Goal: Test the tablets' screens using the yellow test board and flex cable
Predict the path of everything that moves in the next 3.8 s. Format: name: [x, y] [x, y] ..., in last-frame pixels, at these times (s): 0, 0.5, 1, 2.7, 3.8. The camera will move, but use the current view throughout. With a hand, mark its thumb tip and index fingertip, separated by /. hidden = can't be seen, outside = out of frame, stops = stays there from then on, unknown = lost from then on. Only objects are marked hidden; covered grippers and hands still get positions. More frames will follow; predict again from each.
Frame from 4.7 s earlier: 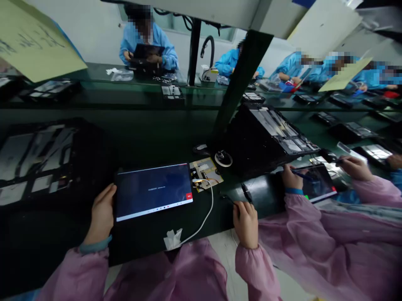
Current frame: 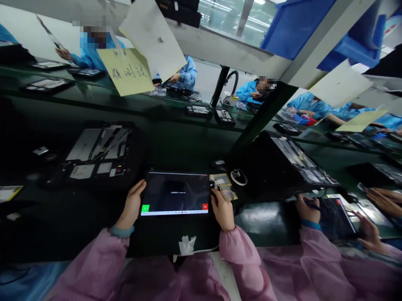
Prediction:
black cable with plug: [212, 185] [212, 184] [214, 187] [241, 210] [241, 210]
right hand: [214, 195]/[210, 190] [213, 193]/[208, 190] [214, 194]/[211, 195] [169, 208]/[162, 195] [196, 221]/[195, 225]

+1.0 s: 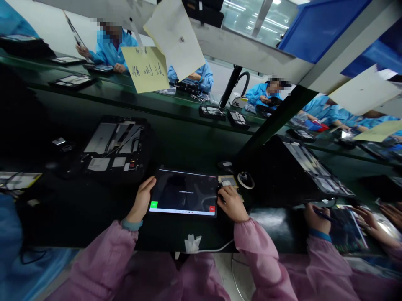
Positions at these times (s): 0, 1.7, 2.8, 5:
black cable with plug: [220, 189] [248, 214] stops
right hand: [221, 195]/[218, 197] [179, 206]/[173, 194] [205, 221]/[204, 225] [216, 219]/[213, 210]

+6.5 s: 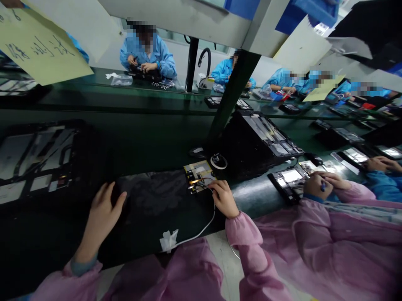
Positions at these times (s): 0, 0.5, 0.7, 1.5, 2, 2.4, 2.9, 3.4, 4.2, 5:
black tablet screen assembly: [153, 196] [150, 193] [150, 193] [150, 193] [150, 193] [150, 193] [150, 193] [150, 193] [142, 202] [124, 221]
orange flex cable: [194, 181] [194, 181] [194, 181] [200, 186] [207, 185] hidden hidden hidden [195, 184] [195, 184]
left hand: [125, 193]/[120, 183] [208, 194]/[208, 191] [207, 193]/[207, 192] [210, 197]/[212, 196] [202, 193]/[204, 182] [188, 175]/[188, 175] [184, 176]/[186, 176] [183, 175]/[187, 174] [96, 218]/[99, 206] [72, 255]/[57, 234]
right hand: [215, 191]/[207, 188] [215, 194]/[210, 188] [219, 194]/[214, 189] [213, 196]/[207, 194] [219, 190]/[213, 191] [196, 176]/[194, 177] [191, 178]/[192, 175] [193, 176]/[192, 175] [176, 197]/[174, 188] [174, 198]/[174, 185]

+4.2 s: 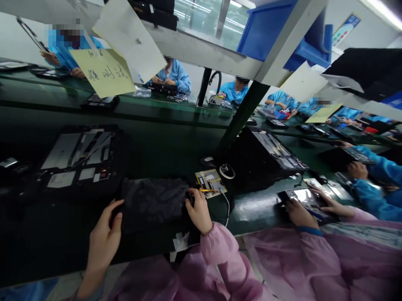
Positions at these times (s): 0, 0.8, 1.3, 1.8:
black tablet screen assembly: [155, 204] [141, 219] [155, 203] [164, 207]
left hand: [120, 212]/[122, 201] [107, 239]/[93, 220] [116, 214]/[118, 205] [133, 236]/[130, 215]
right hand: [189, 200]/[187, 192] [188, 201]/[189, 189] [203, 189]/[199, 187] [202, 211]/[192, 198]

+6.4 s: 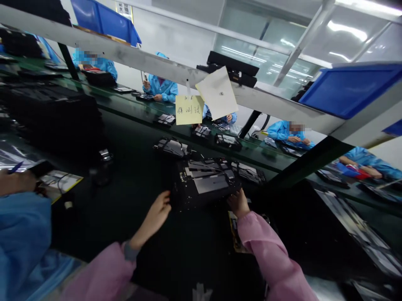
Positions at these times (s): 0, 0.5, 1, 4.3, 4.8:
stack of open-backed tablets: [206, 182] [199, 184] [197, 189] [194, 168] [194, 168]
left hand: [170, 199]/[169, 189] [167, 182]/[172, 189] [185, 221]/[182, 226] unknown
right hand: [238, 185]/[226, 184] [221, 194]/[211, 196] [226, 184]/[221, 187] outside outside

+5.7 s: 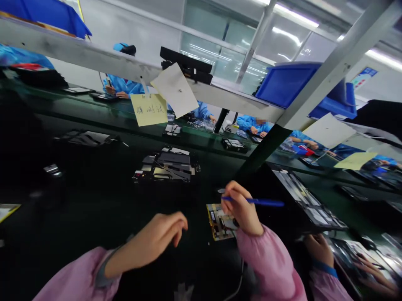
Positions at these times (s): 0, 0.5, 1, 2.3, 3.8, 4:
blue pen: [252, 201] [210, 169] [217, 182] [214, 173] [212, 178] [211, 179]
left hand: [184, 219]/[189, 230] [184, 184]/[182, 177] [182, 182]/[181, 178] [180, 173]/[182, 166] [181, 181]/[180, 169] [180, 181]/[180, 170]
right hand: [225, 188]/[223, 195] [195, 168]/[197, 175] [204, 172]/[203, 174] [199, 170]/[199, 177] [199, 179]/[200, 181] [198, 180]/[197, 182]

